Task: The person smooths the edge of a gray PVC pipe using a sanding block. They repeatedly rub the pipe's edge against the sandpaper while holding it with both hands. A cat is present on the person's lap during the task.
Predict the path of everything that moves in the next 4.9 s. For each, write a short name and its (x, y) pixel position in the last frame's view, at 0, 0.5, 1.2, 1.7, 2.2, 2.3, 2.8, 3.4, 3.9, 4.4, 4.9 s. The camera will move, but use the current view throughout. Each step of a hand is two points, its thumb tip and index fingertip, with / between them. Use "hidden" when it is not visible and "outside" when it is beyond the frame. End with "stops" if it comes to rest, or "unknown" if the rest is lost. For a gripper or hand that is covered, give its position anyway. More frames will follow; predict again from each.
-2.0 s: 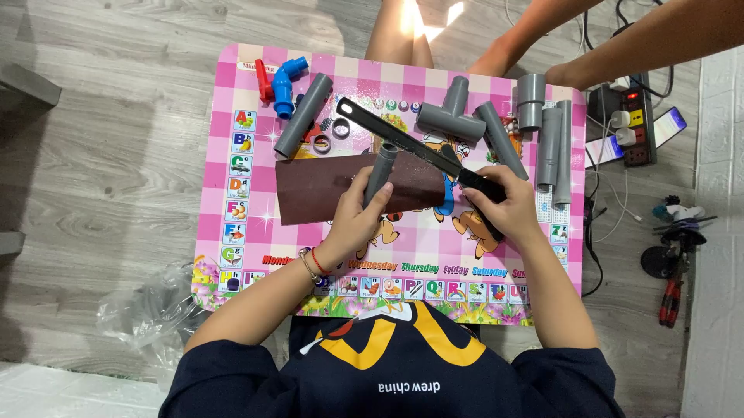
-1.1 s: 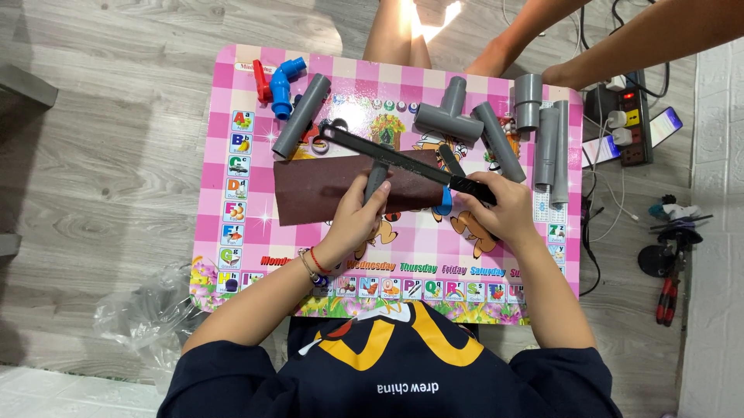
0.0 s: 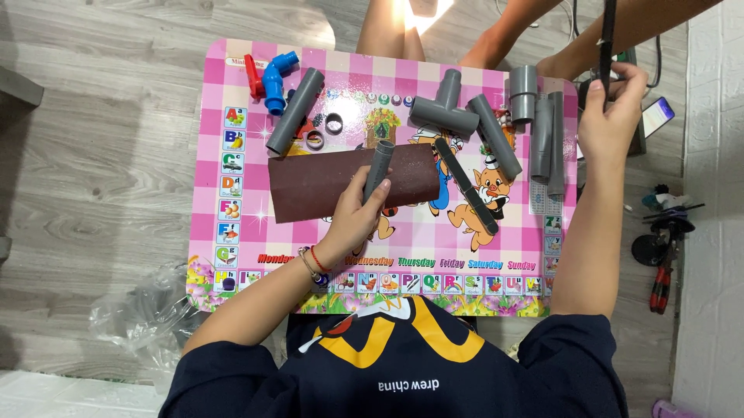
short gray PVC pipe: (377, 173) (377, 180) (379, 177) (379, 181) (388, 186) (388, 185) (372, 174) stops
black-handled mini hacksaw: (607, 44) (386, 149) (409, 165) (394, 163) (387, 168) (384, 164) (394, 156) (403, 166) (403, 167) (402, 167) (395, 159)
left hand: (385, 184)/(392, 171) (381, 182)/(388, 178) (383, 193)/(386, 176) (388, 190)/(388, 180) (393, 197)/(392, 185) (393, 196)/(393, 186) (377, 180)/(378, 173) (387, 192)/(383, 175) (388, 192)/(385, 179) (388, 191)/(384, 178) (382, 183)/(379, 174)
right hand: (601, 87)/(615, 65) (449, 182)/(449, 168) (461, 176)/(457, 172) (468, 176)/(460, 175) (461, 177)/(450, 176) (461, 177)/(446, 176) (467, 179)/(453, 173) (471, 165)/(467, 158) (467, 163)/(468, 153) (468, 164)/(468, 156) (471, 170)/(471, 157)

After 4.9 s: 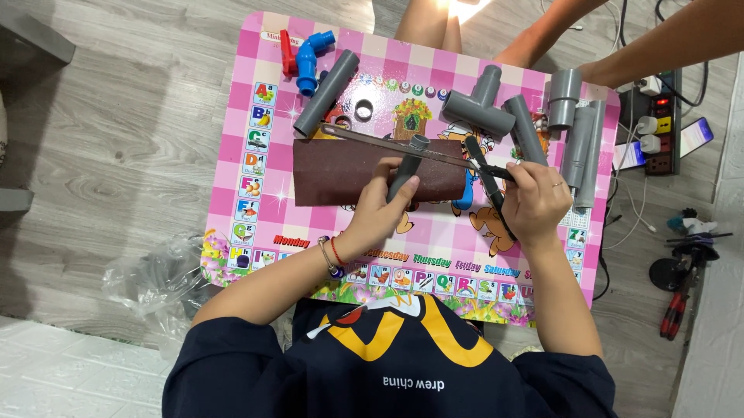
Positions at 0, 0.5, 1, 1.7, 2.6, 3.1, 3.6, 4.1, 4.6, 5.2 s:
black-handled mini hacksaw: (428, 154) (587, 108) (509, 100) (433, 159) (431, 151) (423, 150) (422, 153) (409, 149) (428, 145) (424, 149)
left hand: (413, 177)/(411, 168) (404, 171)/(409, 173) (407, 177)/(416, 167) (409, 178)/(414, 165) (407, 171)/(400, 156) (406, 173)/(396, 159) (408, 178)/(396, 164) (419, 188)/(407, 172) (405, 173)/(397, 162) (401, 171)/(399, 168)
right hand: (507, 175)/(509, 161) (531, 178)/(526, 169) (521, 180)/(515, 174) (507, 183)/(503, 167) (496, 177)/(493, 166) (484, 182)/(484, 171) (476, 187)/(476, 176) (468, 187)/(470, 176) (489, 192)/(486, 180) (487, 188)/(481, 177)

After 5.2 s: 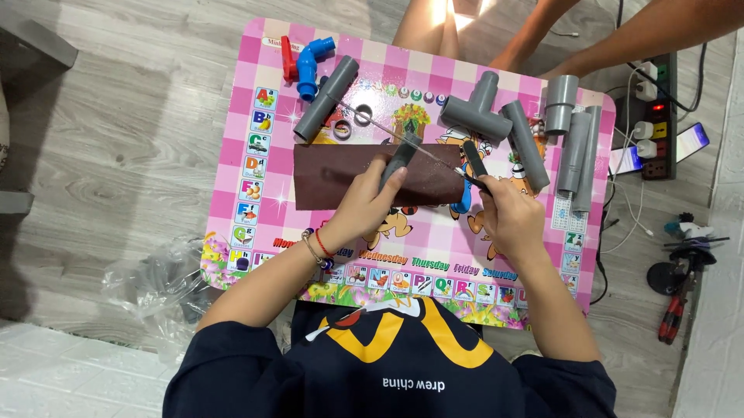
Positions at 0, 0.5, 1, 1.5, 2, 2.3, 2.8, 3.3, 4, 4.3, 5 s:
short gray PVC pipe: (398, 163) (401, 168) (409, 175) (408, 170) (413, 171) (416, 180) (418, 183) (411, 169) (414, 173) (423, 183) (417, 177)
black-handled mini hacksaw: (423, 151) (417, 153) (426, 159) (419, 150) (421, 152) (419, 155) (418, 168) (425, 156) (412, 155) (405, 159) (412, 158)
left hand: (400, 173)/(398, 170) (404, 178)/(396, 174) (415, 185)/(405, 193) (411, 180)/(402, 179) (415, 186)/(406, 182) (419, 193)/(406, 186) (415, 202)/(410, 186) (412, 184)/(412, 175) (418, 188)/(414, 180) (426, 198)/(422, 185) (420, 191)/(416, 181)
right hand: (485, 189)/(479, 178) (472, 194)/(466, 182) (476, 189)/(470, 180) (465, 191)/(462, 181) (466, 192)/(463, 182) (465, 193)/(463, 184) (466, 201)/(463, 189) (491, 188)/(483, 173) (486, 192)/(479, 175) stops

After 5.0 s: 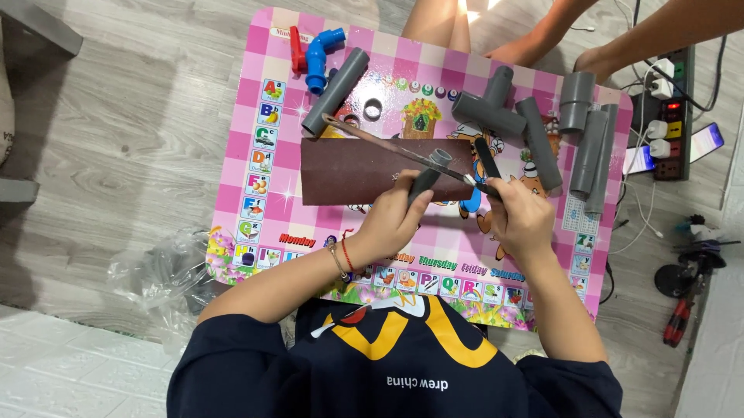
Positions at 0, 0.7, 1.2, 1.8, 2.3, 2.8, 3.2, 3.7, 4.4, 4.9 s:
short gray PVC pipe: (424, 179) (413, 170) (419, 177) (432, 188) (430, 186) (428, 184) (435, 190) (425, 184) (406, 171) (405, 168)
black-handled mini hacksaw: (420, 159) (427, 157) (428, 166) (422, 180) (426, 177) (429, 175) (428, 187) (442, 176) (471, 161) (464, 160)
left hand: (427, 193)/(423, 183) (415, 184)/(415, 170) (425, 191)/(420, 182) (436, 204)/(429, 203) (435, 203)/(424, 201) (434, 199)/(427, 201) (438, 209)/(431, 209) (431, 197)/(421, 199) (398, 180)/(416, 174) (404, 183)/(412, 169)
right hand: (490, 193)/(486, 178) (498, 190)/(492, 176) (502, 184)/(498, 172) (495, 179)/(490, 172) (495, 182)/(493, 171) (502, 179)/(495, 168) (502, 182)/(490, 172) (517, 174)/(503, 165) (531, 170)/(526, 161) (533, 168)/(531, 163)

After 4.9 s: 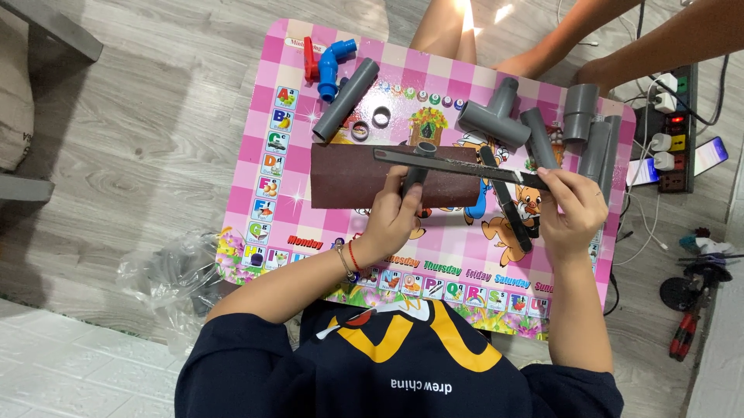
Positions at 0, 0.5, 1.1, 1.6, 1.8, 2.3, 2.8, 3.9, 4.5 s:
black-handled mini hacksaw: (472, 168) (472, 167) (473, 167) (472, 172) (471, 172) (469, 171) (473, 173) (455, 159) (455, 162)
left hand: (414, 189)/(421, 176) (420, 184)/(419, 167) (422, 181)/(418, 166) (423, 187)/(420, 169) (421, 185)/(419, 168) (422, 188)/(421, 171) (422, 187)/(422, 172) (411, 175)/(417, 171) (408, 174)/(419, 172)
right hand: (541, 176)/(539, 172) (543, 173)/(537, 168) (532, 179)/(527, 169) (531, 181)/(527, 174) (529, 182)/(527, 174) (527, 180)/(524, 173) (530, 182)/(524, 175) (523, 181)/(521, 171) (517, 186)/(514, 173)

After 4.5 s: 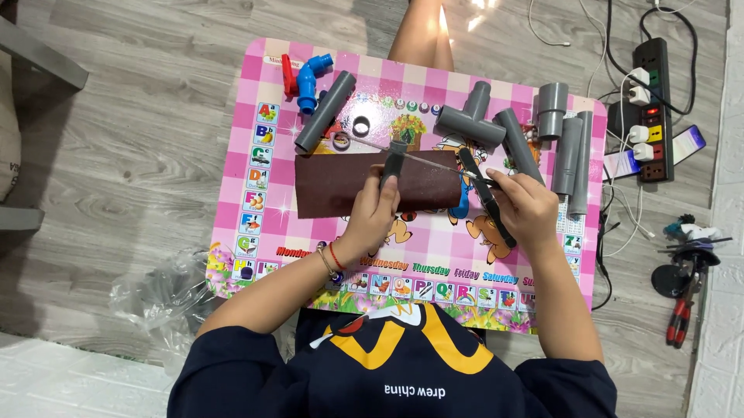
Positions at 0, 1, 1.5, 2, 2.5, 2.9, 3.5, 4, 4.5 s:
short gray PVC pipe: (392, 170) (417, 188) (404, 176) stops
black-handled mini hacksaw: (432, 164) (425, 179) (444, 161) (456, 153) (444, 160) (446, 174) (431, 170) stops
left hand: (388, 177)/(398, 175) (418, 201)/(418, 195) (400, 185)/(407, 183) (390, 183)/(411, 189) (392, 186)/(408, 183) (399, 188)/(407, 181) stops
right hand: (493, 183)/(489, 170) (490, 181)/(482, 175) (506, 183)/(504, 168) (513, 180)/(511, 163) (507, 184)/(505, 168) (508, 187)/(508, 171) (499, 184)/(494, 171) stops

